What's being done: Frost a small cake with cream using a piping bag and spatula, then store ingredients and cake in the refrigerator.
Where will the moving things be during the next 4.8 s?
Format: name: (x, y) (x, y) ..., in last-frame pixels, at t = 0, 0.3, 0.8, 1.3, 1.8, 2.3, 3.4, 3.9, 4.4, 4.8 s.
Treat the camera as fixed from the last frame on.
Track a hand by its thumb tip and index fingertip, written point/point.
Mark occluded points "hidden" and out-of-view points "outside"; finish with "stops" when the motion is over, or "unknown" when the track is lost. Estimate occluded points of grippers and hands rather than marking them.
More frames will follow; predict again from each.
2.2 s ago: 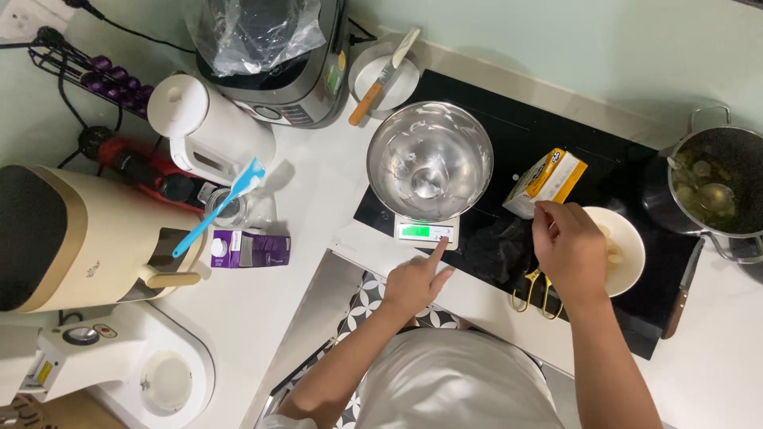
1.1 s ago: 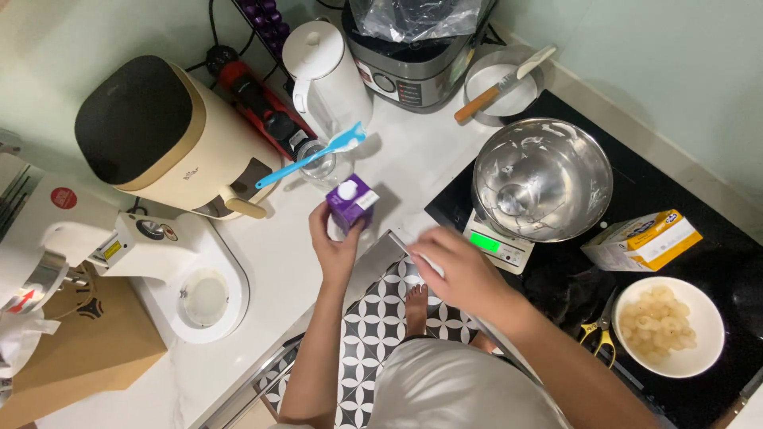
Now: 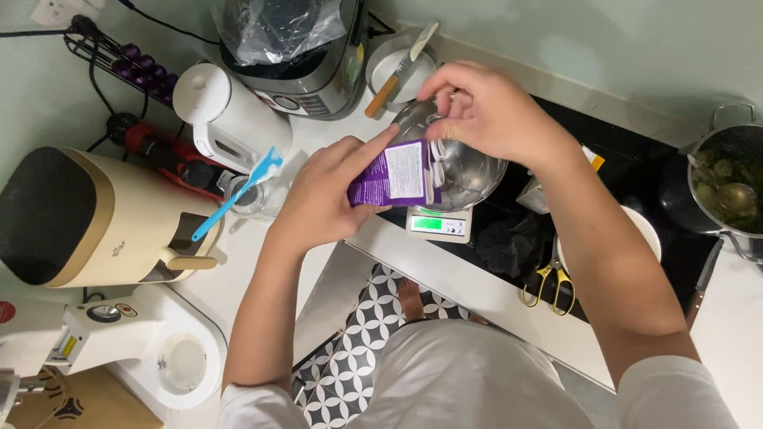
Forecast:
purple carton: (393, 175) (372, 147) (378, 145) (352, 156) (346, 152) (357, 142) (360, 134) (370, 149) (562, 295) (699, 371)
left hand: (387, 215)/(393, 131) (379, 185)/(365, 101) (380, 178)/(370, 94) (351, 169)/(392, 114) (342, 164)/(385, 110) (357, 161)/(376, 89) (358, 165)/(370, 91) (371, 183)/(365, 109) (586, 317)/(576, 247) (738, 394)/(758, 325)
right hand: (433, 131)/(430, 114) (458, 254)/(469, 246) (463, 266)/(461, 251) (482, 254)/(493, 237) (496, 255)/(496, 244) (501, 256)/(498, 244) (487, 279)/(493, 245) (486, 277)/(490, 245) (607, 323)/(688, 257) outside

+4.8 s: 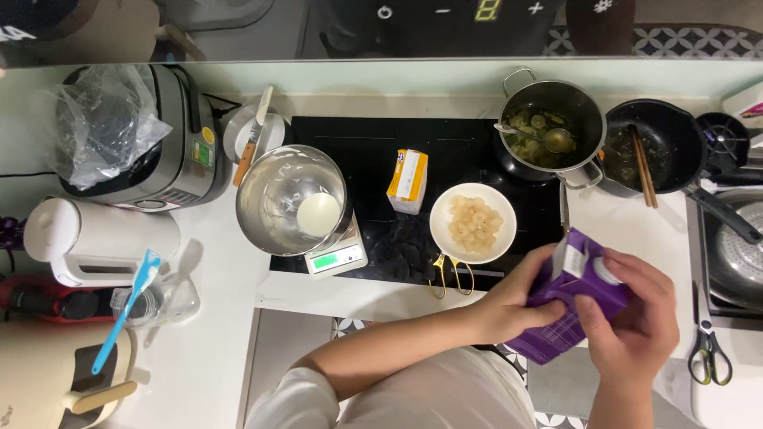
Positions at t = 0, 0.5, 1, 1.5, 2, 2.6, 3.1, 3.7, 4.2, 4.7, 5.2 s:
purple carton: (570, 298) (663, 273) (631, 268) stops
yellow and white carton: (408, 181) (408, 178) (402, 247) (251, 288) (230, 272) (219, 275) (202, 268) (202, 253) (225, 274) (189, 257) (215, 263)
black cloth: (407, 247) (407, 247) (407, 247) (407, 247) (407, 247) (404, 186) (416, 176) (419, 126) (432, 151) (413, 168) (418, 126)
left hand: (563, 312)/(563, 247) (422, 190)/(388, 178) (399, 274)/(357, 233) (245, 312)/(190, 277) (211, 279)/(171, 252) (214, 261)/(180, 245) (188, 258)/(143, 237) (188, 262)/(132, 235) (214, 259)/(185, 241) (175, 266)/(117, 244) (201, 258)/(160, 233)
right hand: (572, 296)/(607, 267) (657, 283)/(709, 274) (485, 220)/(470, 195) (239, 299)/(188, 246) (271, 246)/(255, 195) (386, 212)/(386, 183) (388, 206)/(399, 178) (391, 146)/(414, 118) (394, 158)/(428, 128) (384, 191)/(404, 161) (392, 145)/(402, 114)

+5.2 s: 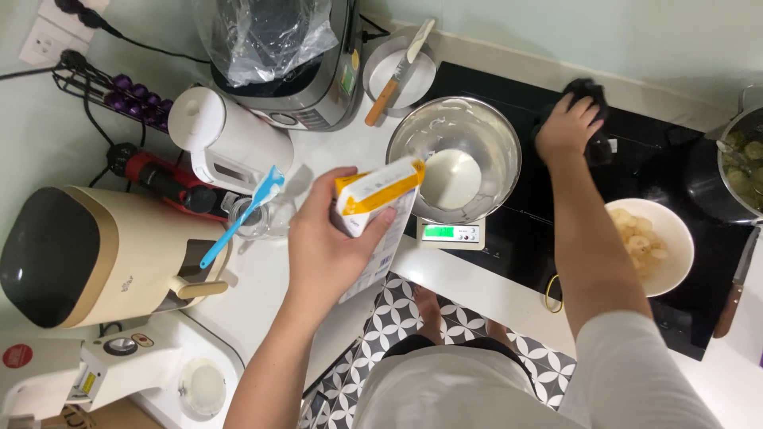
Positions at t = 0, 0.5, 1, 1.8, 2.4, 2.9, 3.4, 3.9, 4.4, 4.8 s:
yellow and white carton: (378, 214) (376, 209) (353, 217) (581, 368) outside outside outside outside outside hidden
black cloth: (582, 112) (589, 136) (554, 126) (555, 152) (555, 152) (555, 152) (555, 152) hidden hidden hidden
left hand: (391, 212)/(355, 169) (387, 217)/(347, 174) (359, 234)/(310, 189) (563, 386)/(531, 312) outside outside outside outside outside unknown
right hand: (546, 126)/(573, 94) (536, 137)/(584, 116) (540, 157)/(556, 127) (625, 386)/(692, 367) outside outside outside unknown

